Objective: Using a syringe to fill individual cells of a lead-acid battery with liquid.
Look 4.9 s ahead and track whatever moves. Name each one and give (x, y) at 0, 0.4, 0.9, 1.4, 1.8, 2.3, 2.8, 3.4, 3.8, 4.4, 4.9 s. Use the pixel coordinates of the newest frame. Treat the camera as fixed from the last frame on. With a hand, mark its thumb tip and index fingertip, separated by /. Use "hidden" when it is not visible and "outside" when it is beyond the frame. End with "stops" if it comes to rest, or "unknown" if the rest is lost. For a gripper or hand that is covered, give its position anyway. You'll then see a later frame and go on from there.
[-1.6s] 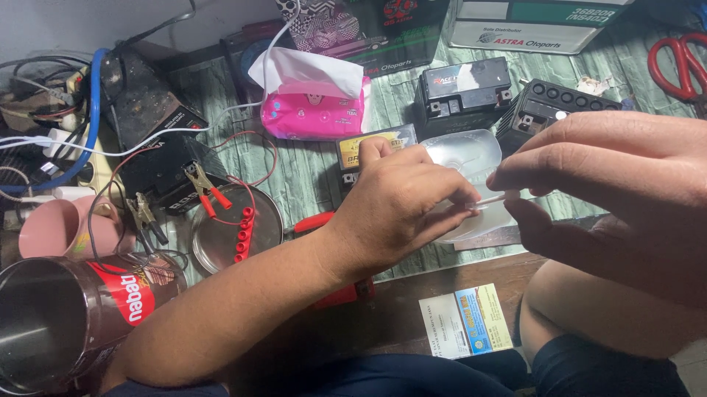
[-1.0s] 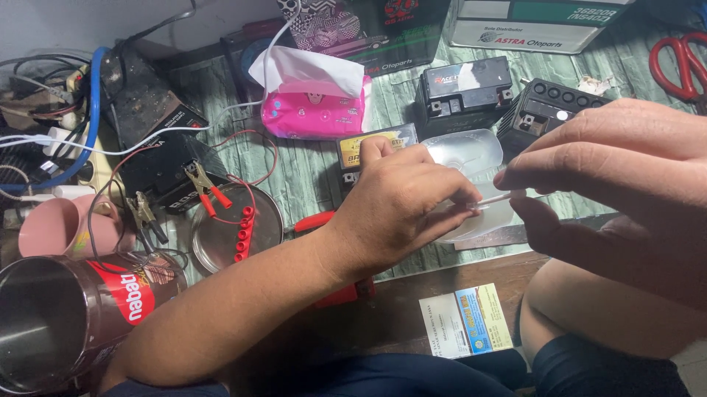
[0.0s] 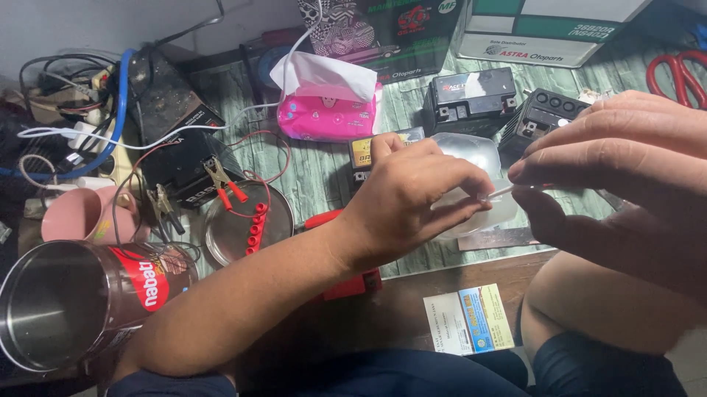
thin clear syringe: (490, 196) (487, 230) (391, 359) (294, 313) (288, 281) (289, 276) stops
left hand: (487, 202)/(481, 200) (483, 236)/(480, 226) (364, 363)/(349, 370) (305, 313)/(280, 312) (290, 287)/(264, 289) (299, 289)/(274, 280) (303, 287)/(281, 276) (296, 282)/(278, 277) (304, 284)/(281, 275) (305, 282)/(285, 277) (295, 282)/(287, 279)
right hand: (508, 188)/(514, 173) (511, 229)/(516, 230) (475, 336)/outside (308, 315)/(266, 304) (309, 280)/(295, 239) (306, 265)/(281, 242) (304, 267)/(283, 247) (301, 272)/(286, 250) stops

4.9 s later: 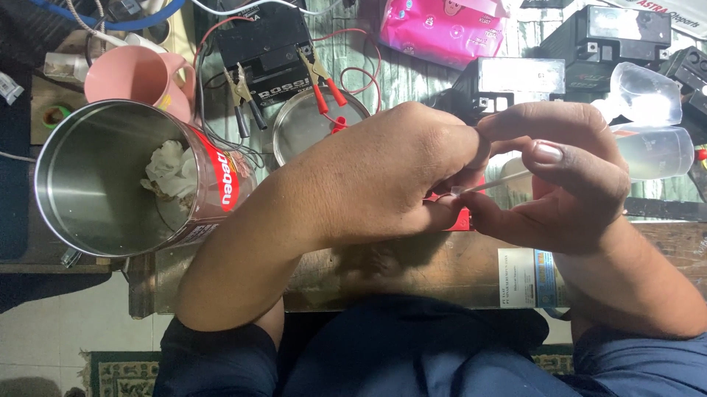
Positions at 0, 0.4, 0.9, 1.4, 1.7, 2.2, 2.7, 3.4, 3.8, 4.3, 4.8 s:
thin clear syringe: (468, 191) (476, 194) (495, 188) (483, 172) (474, 175) (458, 175) (444, 184) (434, 184) (427, 183) stops
left hand: (456, 200)/(452, 195) (459, 206)/(457, 197) (475, 205)/(473, 180) (467, 195)/(443, 161) (406, 179)/(419, 165) (402, 189)/(418, 192) (403, 196)/(418, 197) (405, 198)/(411, 198) stops
right hand: (461, 190)/(542, 152) (474, 198)/(576, 167) (465, 208)/(606, 144) (466, 181)/(592, 139) (466, 182)/(564, 138) (458, 186)/(538, 130) (444, 196)/(502, 137) (427, 190)/(470, 146) (421, 190)/(453, 148) (416, 193)/(462, 147) (416, 192)/(449, 146)

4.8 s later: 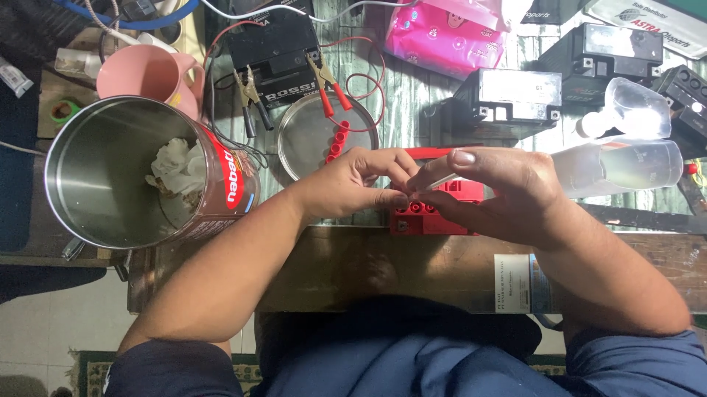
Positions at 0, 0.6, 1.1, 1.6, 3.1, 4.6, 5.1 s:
thin clear syringe: (429, 187) (427, 187) (424, 186) (423, 186) (419, 191) (421, 193) (620, 175)
left hand: (407, 203)/(414, 197) (406, 203)/(413, 197) (410, 202)/(421, 195) (410, 202)/(420, 195) (409, 202)/(419, 196) (409, 201)/(425, 193) (396, 173)/(424, 157)
right hand: (420, 193)/(457, 148) (418, 198)/(447, 155) (424, 199)/(430, 157) (421, 200)/(426, 162) (418, 203)/(410, 178) (424, 204)/(420, 189) (701, 165)/(660, 149)

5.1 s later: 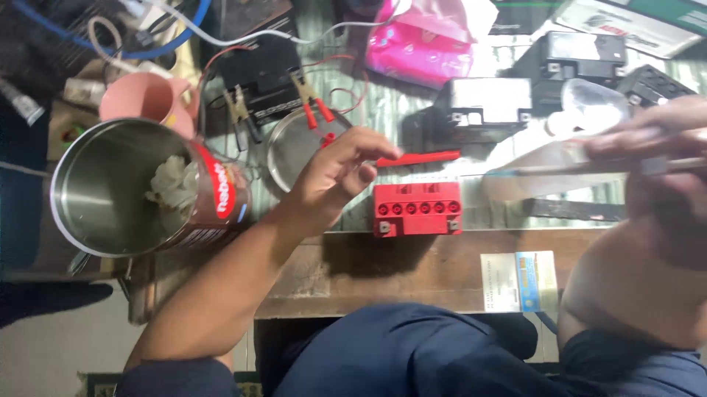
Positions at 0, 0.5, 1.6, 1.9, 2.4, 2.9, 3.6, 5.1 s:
thin clear syringe: (585, 168) outside (623, 136) (625, 139) (637, 137) (629, 137) stops
left hand: (365, 172)/(396, 158) (526, 198)/(552, 184) (614, 132)/(634, 96) (608, 140)/(626, 109) (622, 141)/(623, 113) (611, 147)/(622, 112) (607, 152)/(629, 110) (592, 161)/(621, 120)
right hand: (655, 154)/(620, 141) outside (638, 153)/(636, 145) (647, 146)/(636, 137) (649, 143)/(647, 129) (651, 141)/(643, 116) (658, 139)/(638, 111) (667, 134)/(661, 122)

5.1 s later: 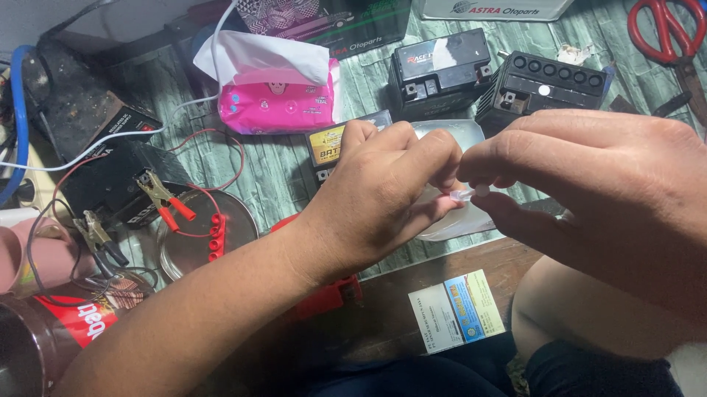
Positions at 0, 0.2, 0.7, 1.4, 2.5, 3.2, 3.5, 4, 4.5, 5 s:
right hand: (487, 187)/(470, 181) (464, 195)/(463, 179) (486, 190)/(478, 181) (474, 200)/(483, 179) (483, 195)/(486, 180) (485, 203)/(489, 183) (491, 207)/(488, 189) (486, 203)/(491, 186) (494, 209)/(491, 192) (493, 206)/(500, 192)

